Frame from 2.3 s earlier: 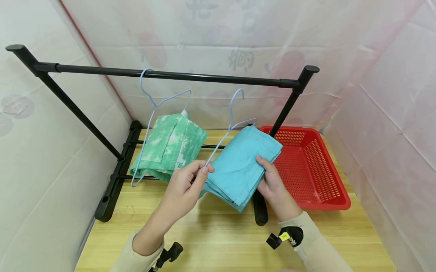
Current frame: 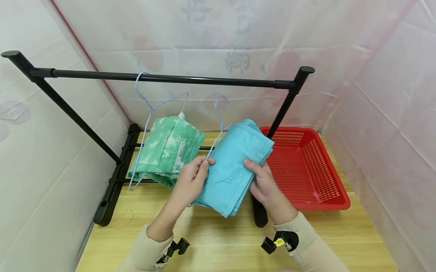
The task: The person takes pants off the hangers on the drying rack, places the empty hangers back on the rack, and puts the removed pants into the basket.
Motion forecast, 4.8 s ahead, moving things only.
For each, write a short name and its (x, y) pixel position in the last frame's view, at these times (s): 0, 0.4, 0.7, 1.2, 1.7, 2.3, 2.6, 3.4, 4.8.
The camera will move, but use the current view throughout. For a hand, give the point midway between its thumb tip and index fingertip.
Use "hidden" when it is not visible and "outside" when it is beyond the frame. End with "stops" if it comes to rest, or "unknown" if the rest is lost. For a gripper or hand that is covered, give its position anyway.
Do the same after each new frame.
folded turquoise pants: (234, 166) (235, 165) (235, 164) (235, 165) (237, 163) (244, 158) (249, 157) (257, 155) (304, 172)
light blue wire hanger: (221, 133) (220, 132) (217, 132) (212, 130) (210, 131) (209, 134) (209, 135) (210, 135) (213, 136)
left hand: (213, 162) (212, 161) (209, 160) (205, 157) (203, 157) (202, 160) (202, 161) (204, 160) (206, 162)
right hand: (250, 154) (251, 154) (252, 155) (252, 161) (252, 164) (263, 157) (270, 155) (279, 154) (338, 165)

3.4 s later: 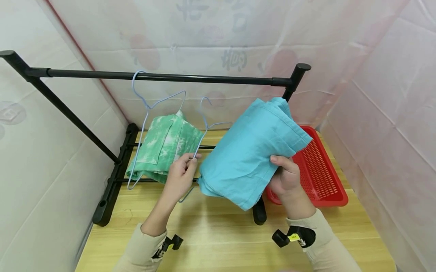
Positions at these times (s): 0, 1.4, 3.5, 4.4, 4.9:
folded turquoise pants: (253, 152) (300, 169) (309, 157) (299, 157) (297, 156)
right hand: (275, 151) (334, 161) (331, 141) (315, 140) (311, 139)

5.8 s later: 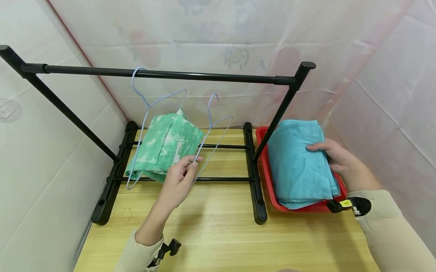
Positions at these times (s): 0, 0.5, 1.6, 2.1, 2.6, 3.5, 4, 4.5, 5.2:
folded turquoise pants: (301, 163) (296, 165) (297, 169) (300, 172) (301, 174) (299, 174) stops
right hand: (310, 143) (302, 146) (311, 150) (322, 152) (323, 154) (323, 153) (323, 155) stops

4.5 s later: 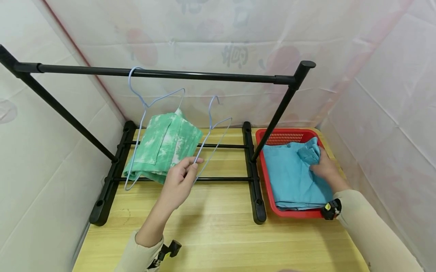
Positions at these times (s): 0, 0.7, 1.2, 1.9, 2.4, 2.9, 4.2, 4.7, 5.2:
right hand: (322, 157) (319, 156) (320, 154) (306, 171) (302, 180) (299, 181) (281, 183) (282, 167) (282, 169)

